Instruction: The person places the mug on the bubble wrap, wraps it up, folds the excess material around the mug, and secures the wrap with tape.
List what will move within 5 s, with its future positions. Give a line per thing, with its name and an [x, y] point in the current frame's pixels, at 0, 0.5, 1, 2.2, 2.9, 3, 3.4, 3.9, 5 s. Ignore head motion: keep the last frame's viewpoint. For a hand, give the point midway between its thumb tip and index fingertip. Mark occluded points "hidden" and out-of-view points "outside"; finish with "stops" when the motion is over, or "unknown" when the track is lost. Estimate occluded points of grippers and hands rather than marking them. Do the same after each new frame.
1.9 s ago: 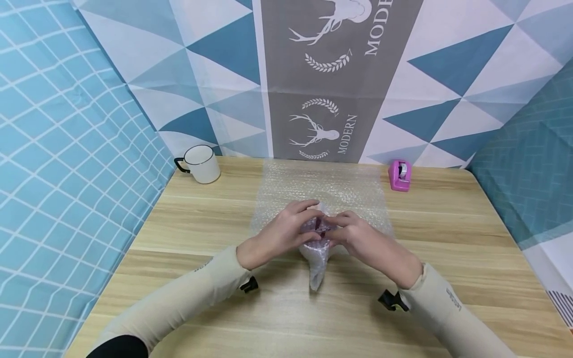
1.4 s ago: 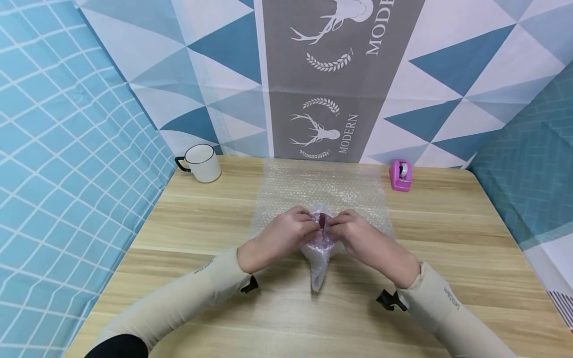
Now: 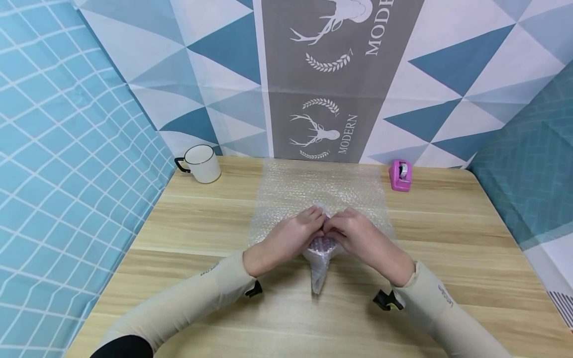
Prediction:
left hand: [322, 226] [328, 233] [326, 234] [335, 240] stops
right hand: [322, 235] [331, 233] [325, 226] [336, 231] [334, 232] [333, 233] [348, 216] [400, 186] [404, 175]

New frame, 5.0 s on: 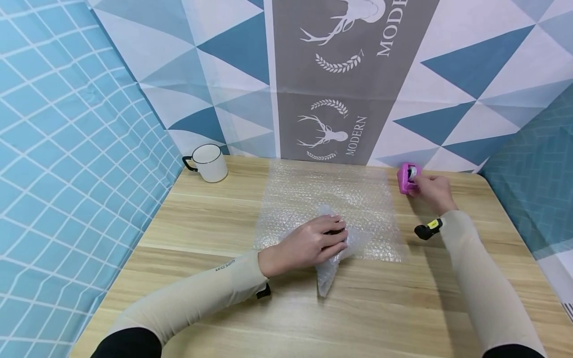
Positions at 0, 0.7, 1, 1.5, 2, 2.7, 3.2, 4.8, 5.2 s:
right hand: [414, 178] [413, 181] [412, 181] [415, 180] [417, 183] [418, 188] [417, 203] [424, 188] [417, 186]

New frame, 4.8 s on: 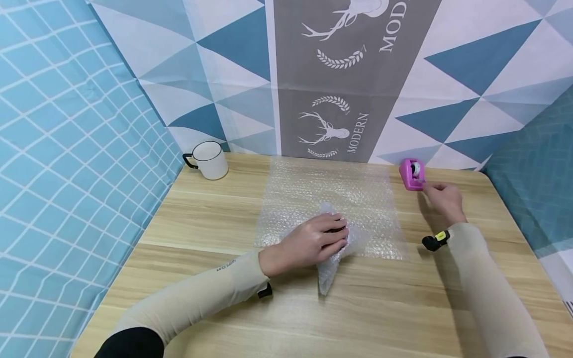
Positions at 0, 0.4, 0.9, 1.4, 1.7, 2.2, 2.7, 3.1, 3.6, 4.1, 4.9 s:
strip of clear tape: hidden hidden hidden hidden [409, 176] [359, 209] [346, 218] [344, 218] [344, 220] [346, 226] hidden
right hand: [426, 186] [419, 184] [418, 186] [422, 182] [403, 181] [357, 216] [344, 221] [343, 221] [344, 222] [344, 228] [340, 229]

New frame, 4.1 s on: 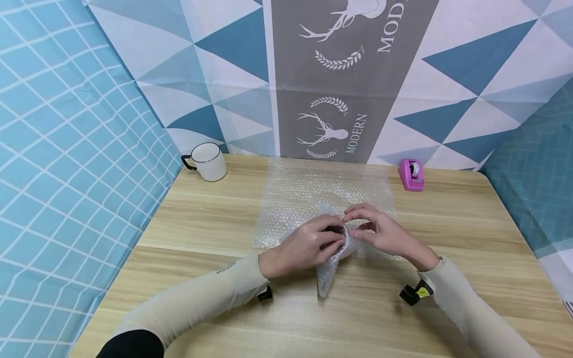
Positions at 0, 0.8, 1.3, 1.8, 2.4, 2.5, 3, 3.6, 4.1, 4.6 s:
left hand: [340, 243] [340, 242] [339, 241] [337, 246] [339, 243] [337, 239] [327, 231] [324, 232] [320, 240] [323, 240]
right hand: [343, 229] [339, 230] [338, 231] [348, 224] [339, 230] [340, 229] [340, 243] [335, 247] [333, 244] [330, 244]

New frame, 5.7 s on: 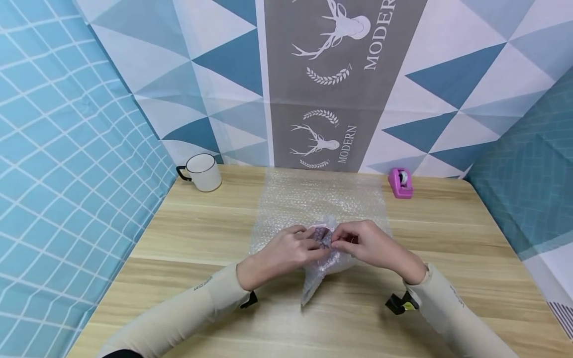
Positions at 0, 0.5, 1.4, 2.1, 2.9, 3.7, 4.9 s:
right hand: [328, 248] [352, 214] [412, 188] [404, 188] [410, 184] [404, 183] [406, 193]

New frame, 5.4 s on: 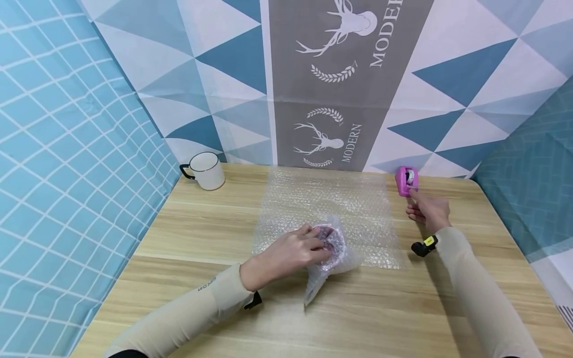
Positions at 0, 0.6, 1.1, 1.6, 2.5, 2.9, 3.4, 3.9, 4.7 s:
strip of clear tape: hidden hidden [343, 221] [331, 227] [340, 231] [336, 228] [337, 235] [334, 236] hidden
left hand: [322, 256] [322, 256] [322, 251] [328, 248] [328, 248] [328, 249] [329, 249] [329, 245] [326, 238]
right hand: [410, 197] [409, 196] [342, 221] [330, 227] [333, 227] [327, 220] [334, 234] stops

